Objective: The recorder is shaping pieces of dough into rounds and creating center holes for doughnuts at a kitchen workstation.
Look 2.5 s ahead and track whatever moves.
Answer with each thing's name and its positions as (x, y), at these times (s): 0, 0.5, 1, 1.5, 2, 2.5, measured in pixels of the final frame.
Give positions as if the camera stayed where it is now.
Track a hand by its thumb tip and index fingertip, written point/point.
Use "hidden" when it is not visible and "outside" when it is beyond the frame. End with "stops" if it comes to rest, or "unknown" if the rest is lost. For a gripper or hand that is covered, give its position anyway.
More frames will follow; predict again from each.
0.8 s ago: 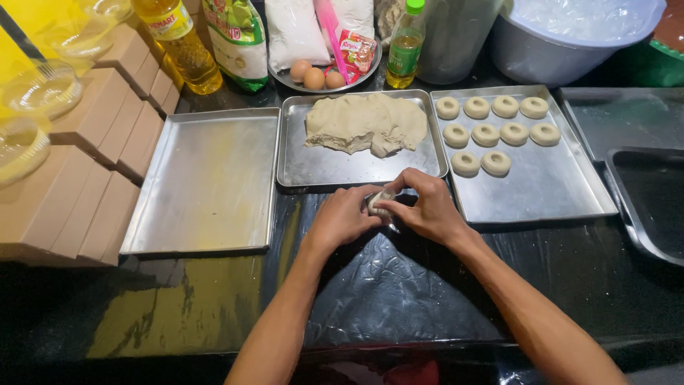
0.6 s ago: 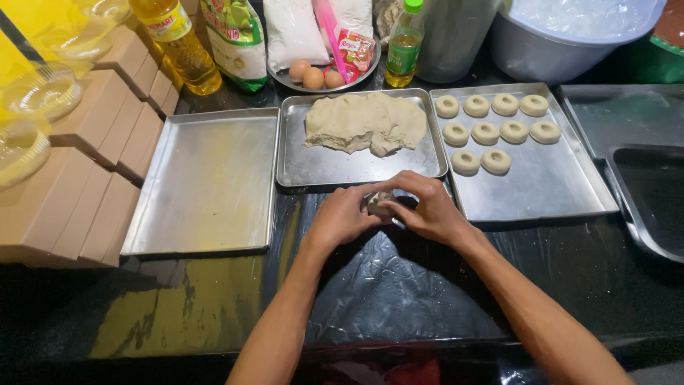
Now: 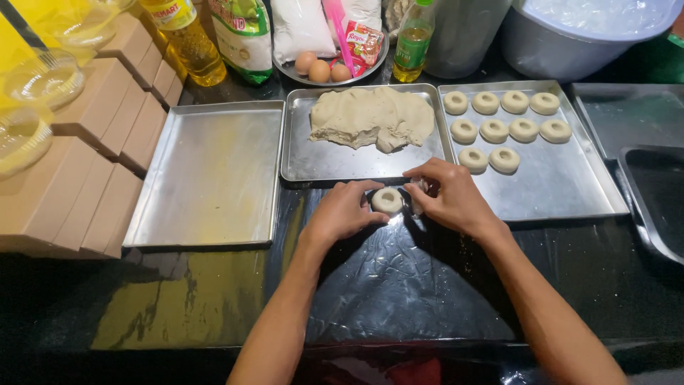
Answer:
small ring-shaped dough piece: (387, 200) (389, 201) (387, 197) (385, 187) stops
left hand: (385, 225)/(381, 188) (365, 199)/(369, 185) (379, 173)/(368, 179) (365, 156)/(399, 179) (368, 157)/(398, 171) (379, 163)/(394, 176)
right hand: (408, 189)/(408, 177) (389, 216)/(396, 200) (387, 210)/(393, 198) (386, 202)/(392, 187) (377, 211)/(387, 192) (377, 209)/(381, 186)

